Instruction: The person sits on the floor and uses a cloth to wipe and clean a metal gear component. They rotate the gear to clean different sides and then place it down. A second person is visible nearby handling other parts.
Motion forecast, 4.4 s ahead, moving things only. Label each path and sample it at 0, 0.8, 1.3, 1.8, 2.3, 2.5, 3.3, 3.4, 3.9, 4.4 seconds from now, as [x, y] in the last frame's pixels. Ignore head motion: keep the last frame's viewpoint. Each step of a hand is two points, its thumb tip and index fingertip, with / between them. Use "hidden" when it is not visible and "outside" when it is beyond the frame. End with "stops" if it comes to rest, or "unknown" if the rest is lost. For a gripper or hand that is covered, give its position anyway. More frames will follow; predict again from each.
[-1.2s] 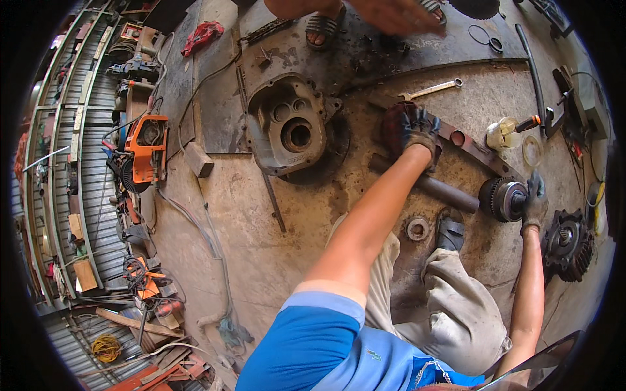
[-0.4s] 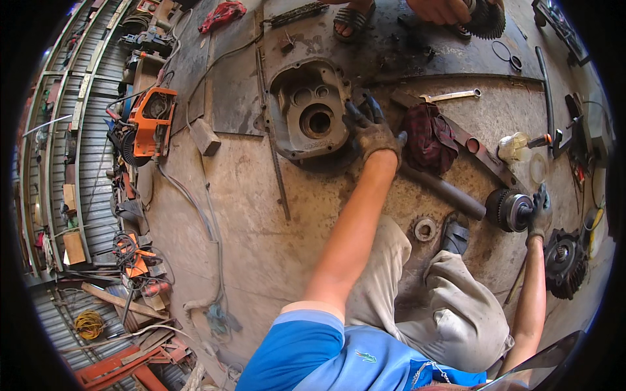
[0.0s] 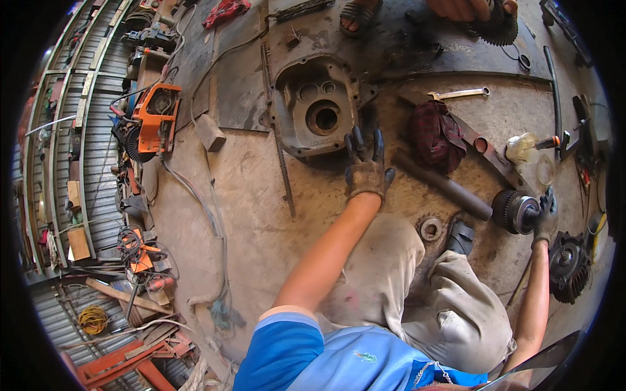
small paintbrush: hidden hidden hidden hidden hidden hidden hidden hidden [360, 148] [336, 121]
left hand: [395, 168]/[376, 130] [382, 160]/[355, 124] [375, 168]/[368, 156] [403, 113]/[390, 108] [429, 109]/[426, 129] [425, 111]/[426, 134] [373, 104]/[379, 102] [375, 110]/[378, 107] [368, 162]/[371, 165] [350, 141]/[351, 137]
right hand: [549, 195]/[549, 187] [545, 195]/[544, 191] [542, 195]/[543, 193] [544, 198]/[543, 194] [542, 200]/[541, 197] [541, 199]/[541, 197] [546, 197]/[544, 193] stops

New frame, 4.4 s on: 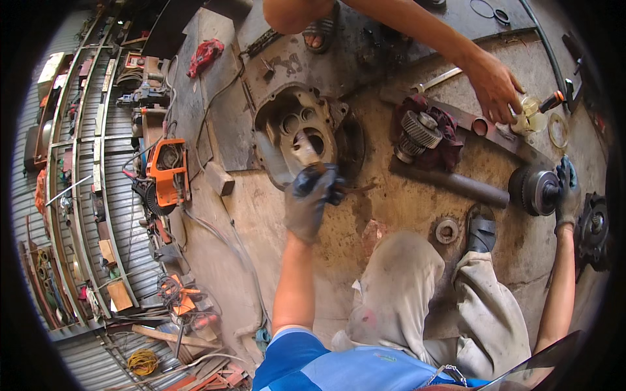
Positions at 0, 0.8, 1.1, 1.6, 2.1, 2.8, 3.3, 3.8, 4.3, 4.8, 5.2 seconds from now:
short metal sleeve ring: [479, 127] [479, 127] [479, 127] [479, 127] [479, 127] [479, 127] [478, 126] [505, 191] [493, 193] [496, 186] [503, 193]
left hand: [327, 172]/[329, 166] [201, 107]/[195, 104] [214, 108]/[207, 101] [434, 159]/[421, 163] [455, 188]/[474, 168] [444, 155]/[437, 148] [452, 155]/[440, 142] [503, 164]/[507, 192] [485, 153]/[501, 190] [485, 155]/[496, 190] [490, 155]/[501, 186]
right hand: [568, 166]/[565, 157] [564, 163]/[564, 155] [561, 166]/[560, 160] [569, 162]/[559, 154] [556, 238]/[550, 226] [449, 155]/[454, 150] [463, 134]/[477, 122] [481, 199]/[501, 174] [469, 206]/[482, 182] [485, 177]/[481, 172] [486, 205]/[503, 177]

